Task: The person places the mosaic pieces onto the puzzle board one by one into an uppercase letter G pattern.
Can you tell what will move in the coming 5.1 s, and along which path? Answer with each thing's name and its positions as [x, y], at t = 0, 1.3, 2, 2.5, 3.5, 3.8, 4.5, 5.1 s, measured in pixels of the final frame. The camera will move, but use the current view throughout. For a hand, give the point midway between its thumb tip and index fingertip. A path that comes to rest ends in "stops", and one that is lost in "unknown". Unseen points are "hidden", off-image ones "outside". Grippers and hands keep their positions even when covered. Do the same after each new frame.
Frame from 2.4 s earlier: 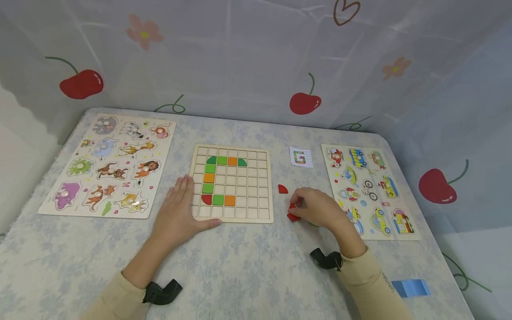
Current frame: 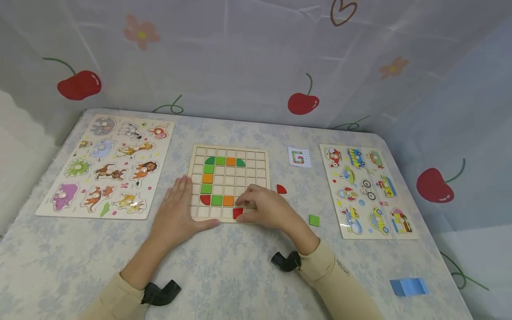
red quarter-circle tile: [238, 212] [239, 200] stops
green square tile: [314, 220] [314, 220] [314, 220] [314, 220] [314, 219] [310, 214] [251, 191] [239, 190]
right hand: [239, 213] [239, 204] [237, 204] [240, 202] [316, 222] [313, 216] [254, 192] [241, 193]

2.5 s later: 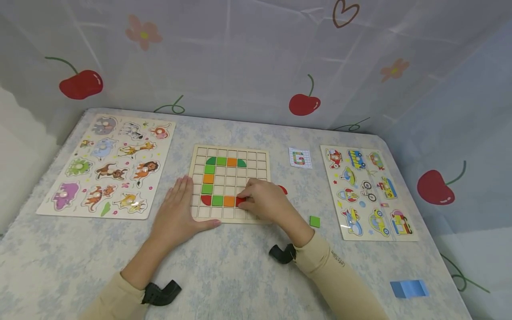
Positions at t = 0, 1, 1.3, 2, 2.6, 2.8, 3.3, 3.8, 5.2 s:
green square tile: [314, 221] [315, 220] [311, 215] [252, 191] [240, 190] stops
red quarter-circle tile: [284, 189] [284, 189] [284, 189] [284, 189] [284, 189] [284, 189] [282, 190] [280, 188] [240, 182]
right hand: [240, 203] [317, 223] [313, 217] [254, 193] [242, 193] [243, 192] [278, 188] [280, 189] [255, 185]

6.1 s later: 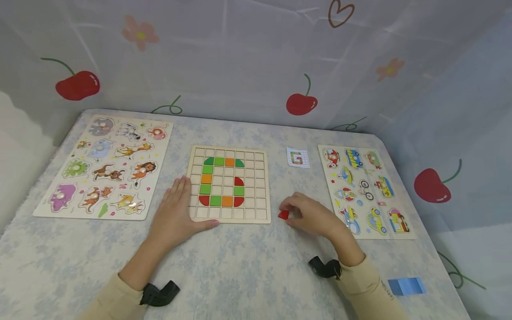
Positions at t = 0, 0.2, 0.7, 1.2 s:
red quarter-circle tile: [284, 214] [284, 213] [279, 204] [243, 182]
right hand: [286, 218] [287, 216] [281, 205] [246, 185]

